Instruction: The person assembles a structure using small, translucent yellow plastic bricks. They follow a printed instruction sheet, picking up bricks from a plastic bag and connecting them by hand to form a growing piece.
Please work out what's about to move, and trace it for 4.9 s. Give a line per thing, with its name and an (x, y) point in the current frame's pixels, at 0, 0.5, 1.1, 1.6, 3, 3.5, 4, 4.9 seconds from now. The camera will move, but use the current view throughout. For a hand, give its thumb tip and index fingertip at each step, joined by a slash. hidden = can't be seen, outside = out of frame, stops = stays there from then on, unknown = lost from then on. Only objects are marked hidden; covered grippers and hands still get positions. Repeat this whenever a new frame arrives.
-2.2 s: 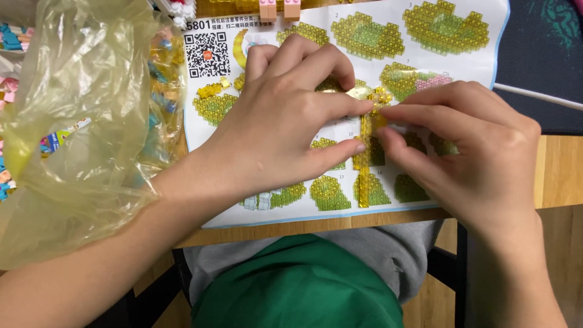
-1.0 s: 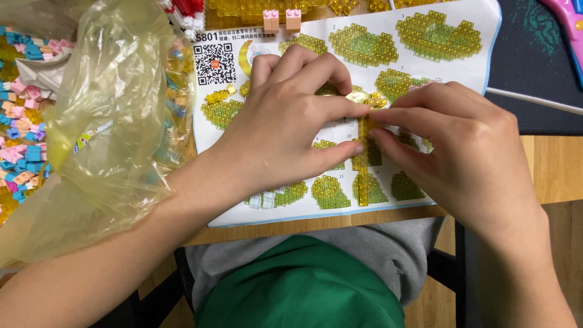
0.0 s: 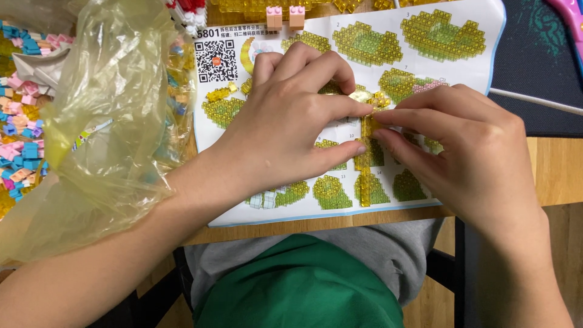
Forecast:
long translucent yellow brick assembly: (365, 149) (365, 148) (367, 150) (367, 144) (410, 151) (399, 147) (392, 152) (397, 145)
small translucent yellow brick: (374, 124) (375, 124) (375, 126) (401, 122) (414, 124) (409, 132) (408, 127) (407, 127)
left hand: (364, 151)/(371, 114) (365, 150)/(372, 112) (366, 151)/(372, 112) (366, 141)/(363, 102) (410, 140)/(404, 88) (410, 144)/(406, 106) (390, 124)/(388, 91) (398, 130)/(396, 106)
right hand: (380, 127)/(378, 115) (378, 130)/(379, 115) (383, 127)/(382, 116) (406, 130)/(411, 122) (424, 144)/(425, 112) (417, 147)/(415, 120) (417, 142)/(415, 139) (406, 141)/(424, 140)

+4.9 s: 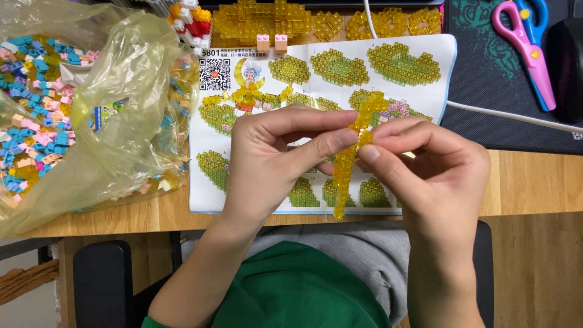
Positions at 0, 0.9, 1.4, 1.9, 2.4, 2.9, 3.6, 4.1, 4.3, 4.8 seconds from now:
long translucent yellow brick assembly: (351, 150) (355, 141) (355, 141) (355, 142) (358, 141) (362, 142) (351, 151) (351, 148) stops
small translucent yellow brick: (365, 138) (365, 140) (366, 142) (366, 143) (365, 144) (366, 149) (361, 155) (362, 144) (362, 143) (361, 137)
left hand: (351, 138)/(351, 119) (354, 147)/(347, 130) (351, 147)/(346, 135) (350, 149)/(345, 137) (354, 151)/(347, 133) (356, 156)/(349, 138) (355, 154)/(339, 117) (354, 150)/(345, 131) (352, 151)/(345, 136) (355, 143)/(348, 95)
right hand: (364, 150)/(379, 150) (363, 150)/(379, 152) (363, 150)/(380, 154) (364, 152)/(379, 154) (361, 152)/(378, 156) (361, 157)/(382, 167) (360, 166)/(375, 152) (362, 157)/(364, 146) (361, 156)/(366, 147) (361, 147)/(365, 139)

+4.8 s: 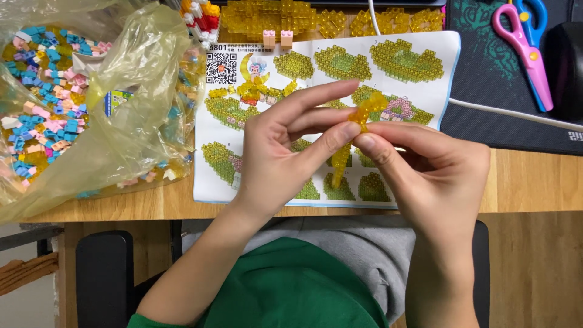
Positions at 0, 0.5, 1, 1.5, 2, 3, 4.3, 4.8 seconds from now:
long translucent yellow brick assembly: (352, 137) (352, 135) (350, 133) (332, 152) (329, 139) (319, 142) stops
left hand: (357, 132)/(351, 86) (354, 134)/(348, 106) (349, 133)/(346, 123) (349, 130)/(361, 111) (319, 130)/(343, 105) (314, 134)/(329, 120) (318, 139)/(332, 125) (324, 149)/(332, 130)
right hand: (362, 138)/(367, 131) (363, 140)/(367, 131) (357, 136)/(361, 135) (379, 132)/(364, 146) (370, 139)/(371, 115) (373, 150)/(372, 117) (447, 142)/(435, 127) (358, 142)/(351, 119)

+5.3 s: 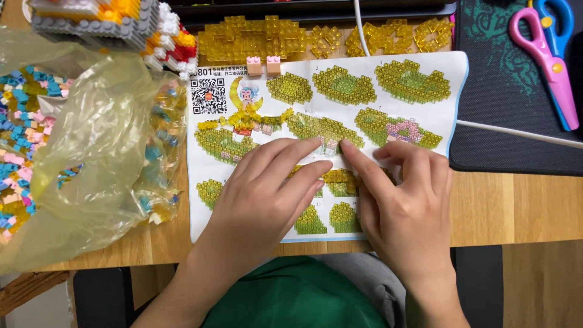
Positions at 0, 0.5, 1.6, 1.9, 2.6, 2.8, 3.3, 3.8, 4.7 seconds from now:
small translucent yellow brick: hidden hidden hidden hidden hidden hidden hidden (261, 144) (284, 190)
left hand: (315, 181)/(324, 165) (312, 173)/(322, 165) (217, 151)/(216, 129) (217, 142)/(205, 110) (235, 122)/(235, 99) (241, 122)/(241, 113) (250, 127)/(250, 117) (254, 147)/(257, 137) (279, 189)/(279, 188)

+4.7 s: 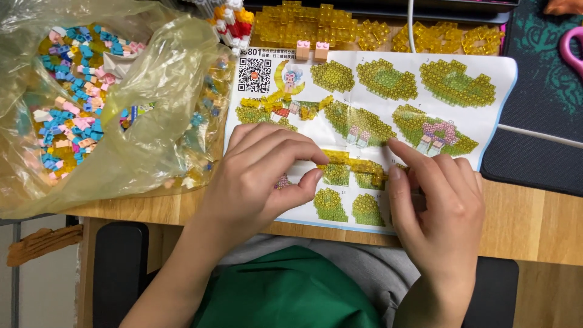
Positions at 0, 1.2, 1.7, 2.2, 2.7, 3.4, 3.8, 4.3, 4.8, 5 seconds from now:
long translucent yellow brick assembly: (339, 159) (339, 159) (339, 159) (339, 159) (352, 161) stops
small translucent yellow brick: (322, 168) hidden hidden hidden hidden (352, 153) stops
left hand: (317, 167)/(319, 164) (347, 173)/(320, 191) (349, 167)/(321, 184) (341, 169)/(335, 175) (353, 154)/(342, 158) (366, 158)/(353, 161) (363, 157)/(359, 158) (354, 157)/(354, 161) (359, 157)/(355, 163) (359, 155)/(357, 162)
right hand: (397, 168)/(390, 146) (389, 170)/(392, 148) (390, 171)/(390, 150) (372, 177)/(390, 151) (373, 176)/(387, 161) (375, 174)/(387, 161) stops

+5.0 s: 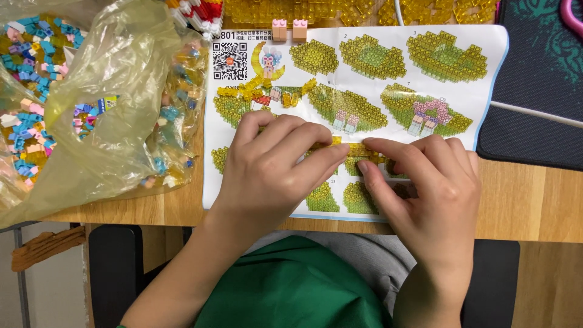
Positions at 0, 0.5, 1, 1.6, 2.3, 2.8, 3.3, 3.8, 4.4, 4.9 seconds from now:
long translucent yellow brick assembly: (343, 148) (351, 151) (335, 143) (334, 143) (333, 143) (332, 142) (327, 143) stops
small translucent yellow brick: hidden hidden hidden hidden (290, 123) (268, 101) hidden hidden hidden hidden
left hand: (342, 142)/(341, 150) (351, 155)/(340, 165) (332, 179)/(342, 152) (257, 126)/(243, 80) (280, 128)/(297, 110) (264, 103)/(266, 89) (156, 327)/(170, 301) outside (27, 200)/(39, 178) (64, 186)/(77, 165)
right hand: (364, 159)/(371, 144) (365, 162)/(371, 146) (364, 161)/(372, 146) (366, 160)/(376, 149) (363, 162)/(373, 149) (362, 160)/(373, 148) (463, 169)/(464, 162) (338, 264)/(329, 229) (321, 175)/(322, 161) (332, 175)/(354, 128)

